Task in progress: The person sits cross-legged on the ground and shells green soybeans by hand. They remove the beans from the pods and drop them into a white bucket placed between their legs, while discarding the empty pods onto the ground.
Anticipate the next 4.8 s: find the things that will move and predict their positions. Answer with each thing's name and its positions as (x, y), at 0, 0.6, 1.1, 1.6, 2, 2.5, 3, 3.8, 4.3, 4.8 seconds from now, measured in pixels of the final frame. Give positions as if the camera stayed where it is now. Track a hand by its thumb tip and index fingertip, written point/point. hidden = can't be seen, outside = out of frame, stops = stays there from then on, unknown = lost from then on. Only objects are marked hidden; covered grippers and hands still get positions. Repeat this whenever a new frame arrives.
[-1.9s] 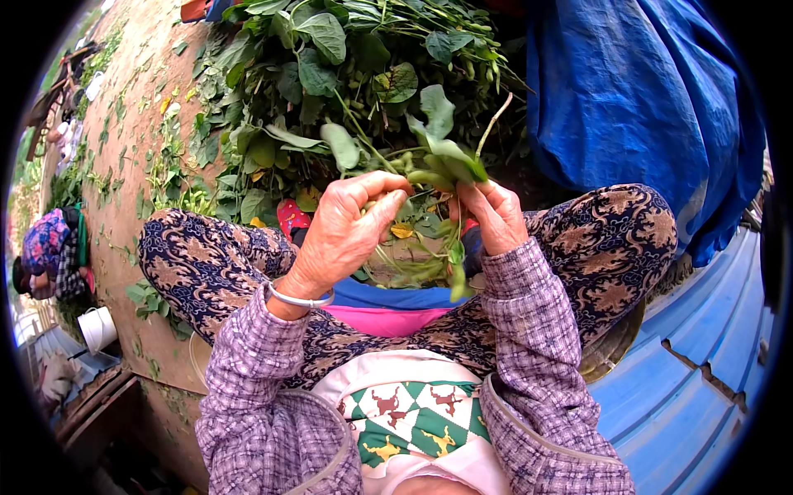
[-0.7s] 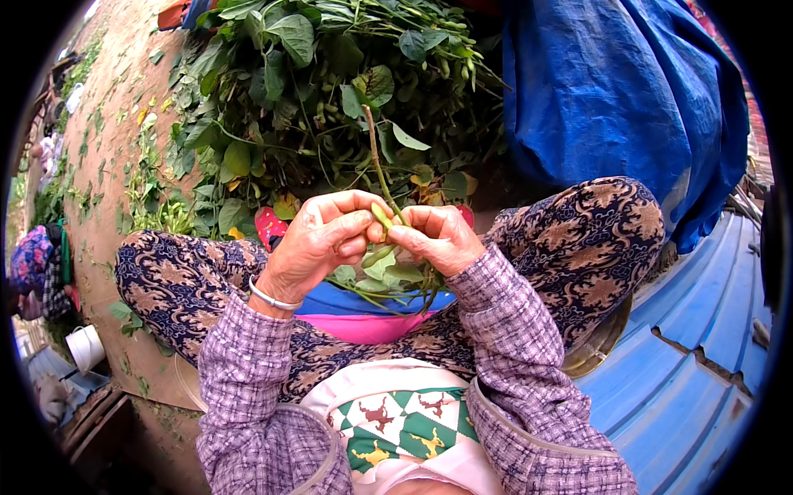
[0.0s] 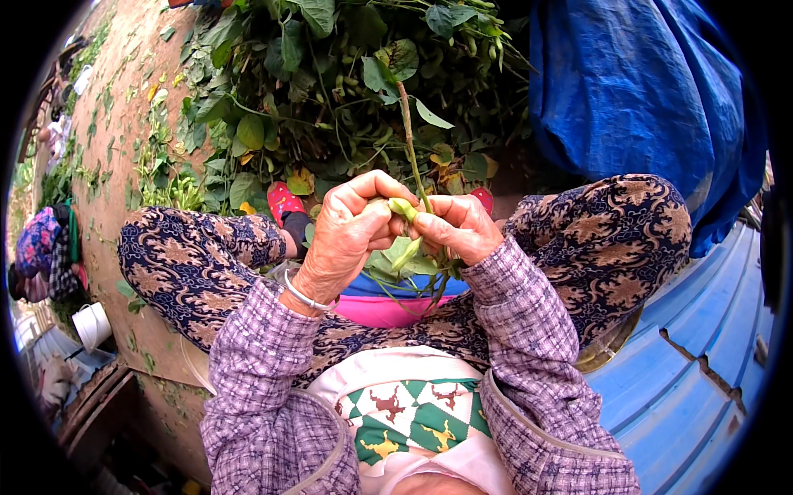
soybean stalk with green pods: (429, 210) (430, 195) (428, 202) (445, 191) (433, 196) (429, 204) (437, 199) (441, 197) (434, 197) (437, 192)
left hand: (396, 204)/(412, 197) (407, 195)/(404, 197) (406, 216)/(400, 206) (378, 183)/(387, 183) (391, 186)/(397, 193) (377, 192)/(395, 187) (386, 191)/(402, 182) (408, 193)/(403, 193) (401, 199)/(403, 195) (391, 188)/(399, 184)
right hand: (417, 215)/(410, 232) (417, 194)/(414, 222) (415, 204)/(422, 231) (431, 181)/(420, 198) (422, 195)/(405, 218) (408, 213)/(406, 215) (417, 202)/(409, 221) (417, 188)/(411, 207) (409, 194)/(405, 209) (415, 207)/(428, 175)

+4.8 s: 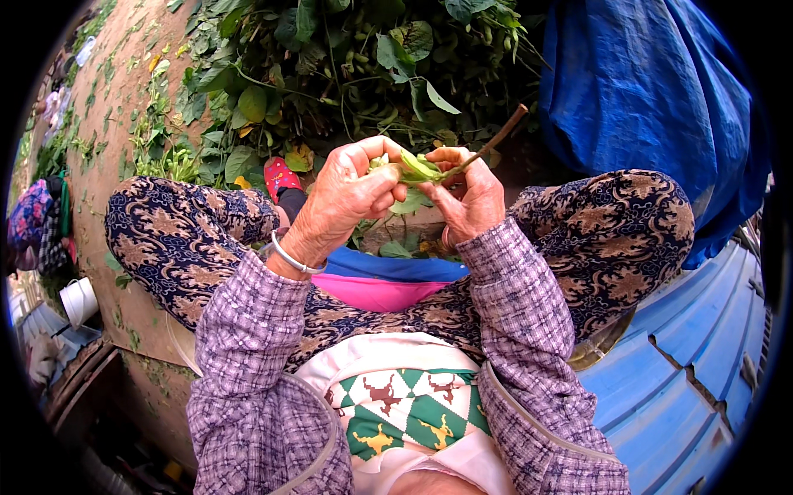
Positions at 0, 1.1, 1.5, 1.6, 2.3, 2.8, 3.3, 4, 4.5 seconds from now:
soybean stalk with green pods: (446, 174) (463, 164) (465, 162) (462, 165) (446, 168) (453, 163) (432, 163) (455, 190) (469, 193)
handful of shelled soybeans: (377, 162) (379, 166) (394, 175) (383, 167) (375, 157) (384, 159) (378, 172) (388, 200) hidden
left hand: (401, 165)/(409, 162) (407, 164)/(421, 160) (426, 180)/(433, 160) (417, 171)/(422, 154) (399, 158)/(415, 156) (404, 162)/(422, 158) (412, 167)/(405, 179) (423, 207)/(420, 206) (384, 174)/(400, 174)
right hand: (421, 188)/(437, 157) (450, 155)/(436, 153) (449, 154)/(436, 163) (452, 155)/(434, 161) (431, 173)/(420, 190) (442, 165)/(422, 187) (418, 182)/(406, 192) (433, 201)/(419, 226) (446, 192)/(434, 190)

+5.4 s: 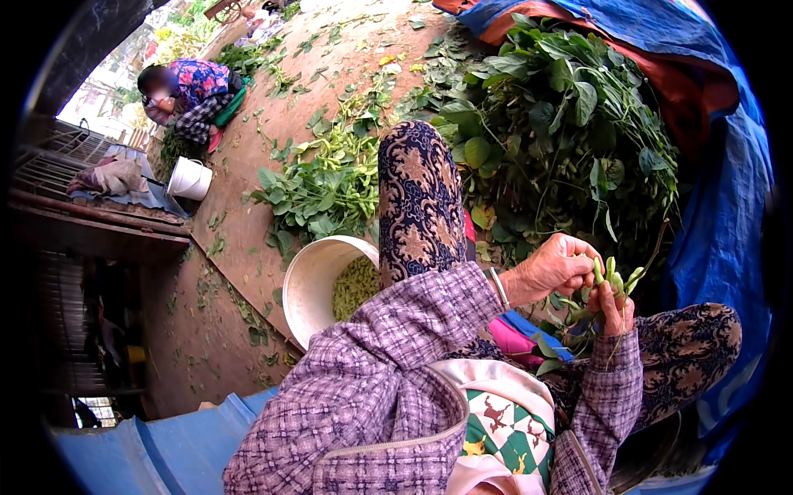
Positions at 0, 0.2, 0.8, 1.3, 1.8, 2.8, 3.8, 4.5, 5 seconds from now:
soybean stalk with green pods: (612, 285) (611, 287) (612, 293) (608, 291) (620, 301) (593, 280) (601, 285) (599, 272) (608, 270)
handful of shelled soybeans: hidden hidden (581, 263) (576, 264) (587, 277) (549, 273) (382, 227) hidden hidden
left hand: (594, 264)/(601, 270) (591, 266)/(600, 268) (600, 274)/(601, 276) (597, 269)/(589, 277) (607, 291)/(604, 287) (566, 287)/(566, 281) (390, 201)/(408, 209) (402, 209)/(407, 198) (590, 278)/(592, 280)
right hand: (603, 285)/(594, 286) (601, 286)/(591, 291) (605, 285)/(591, 289) (598, 285)/(586, 283) (613, 288)/(598, 304) (564, 313)/(555, 309) (579, 297)/(573, 286) (584, 290)/(577, 280) (597, 281)/(587, 282)

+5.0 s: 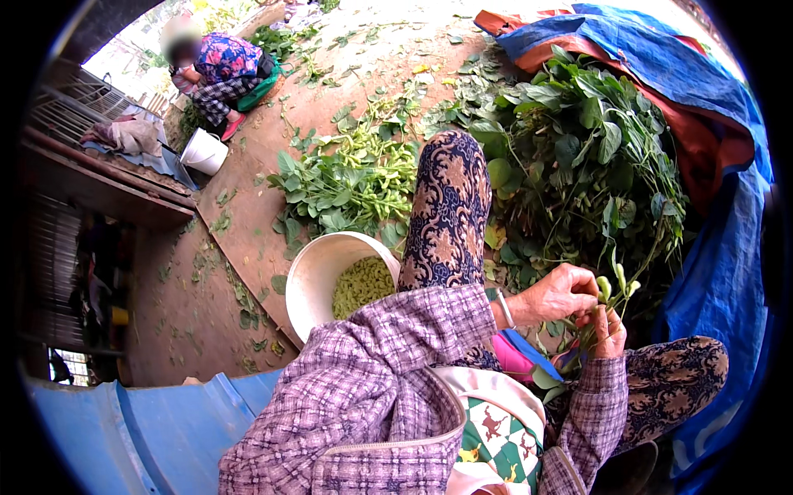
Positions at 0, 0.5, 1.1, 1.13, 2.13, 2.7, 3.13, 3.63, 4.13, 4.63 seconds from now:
soybean stalk with green pods: (611, 299) (603, 306) (596, 305) (598, 307) (604, 308) (607, 312) (601, 308) (608, 308) (608, 309) (598, 308)
left hand: (595, 304)/(596, 306) (583, 306)/(587, 306) (580, 306)/(587, 307) (581, 307)/(587, 308) (595, 313)/(589, 315) (597, 315)/(593, 317) (593, 311)/(589, 308) (596, 318)/(596, 311) (596, 315)/(598, 310) (575, 316)/(583, 310)
right hand: (598, 309)/(589, 309) (587, 317)/(580, 315) (585, 317)/(574, 320) (586, 317)/(574, 319) (602, 310)/(582, 310) (599, 317)/(580, 332) (588, 317)/(578, 314) stops

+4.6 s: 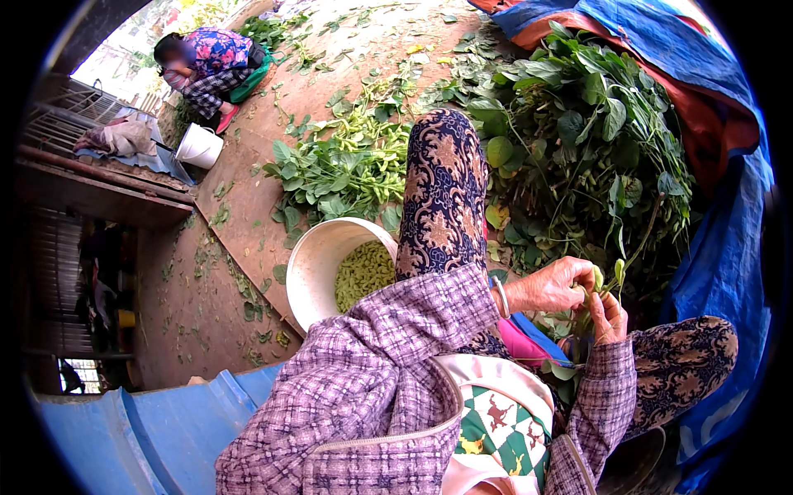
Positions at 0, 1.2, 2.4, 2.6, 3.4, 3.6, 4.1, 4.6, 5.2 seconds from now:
soybean stalk with green pods: (605, 290) (614, 284) (596, 274) (594, 273) (601, 276) (599, 286) (604, 288) (614, 292) (619, 297)
left hand: (581, 298)/(590, 292) (575, 291)/(574, 290) (576, 265)/(583, 265) (574, 264)/(581, 264) (593, 276)/(594, 280) (589, 282)/(589, 286) (595, 282)/(586, 285) (597, 293)/(592, 288) (605, 312)/(601, 305)
right hand: (593, 296)/(589, 295) (599, 285)/(592, 281) (580, 285)/(569, 277) (581, 285)/(566, 280) (577, 297)/(574, 288) (578, 301)/(582, 291) (597, 290)/(580, 296) (604, 290)/(594, 293) (605, 292)/(606, 277)

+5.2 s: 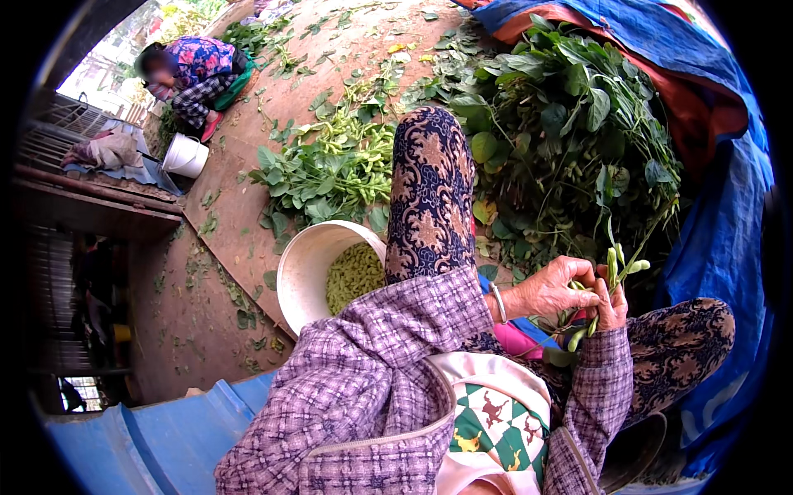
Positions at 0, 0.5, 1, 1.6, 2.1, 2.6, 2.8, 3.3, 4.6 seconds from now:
soybean stalk with green pods: (612, 285) (595, 278) (591, 275) (595, 268) (610, 272) (603, 283) (608, 281) (607, 281) (592, 276)
left hand: (599, 300)/(595, 293) (578, 298)/(589, 292) (570, 273)/(574, 274) (569, 252)/(580, 254) (583, 258)/(588, 260) (590, 273)/(588, 278) (588, 274)/(590, 278) (592, 274)/(595, 274) (583, 268)/(579, 271)
right hand: (598, 280)/(598, 266) (590, 278)/(580, 264) (563, 305)/(575, 280) (581, 288)/(575, 274) (593, 280)/(588, 272) (585, 289)/(576, 290) (595, 283)/(584, 290) (598, 286)/(587, 287) (562, 298)/(562, 288)

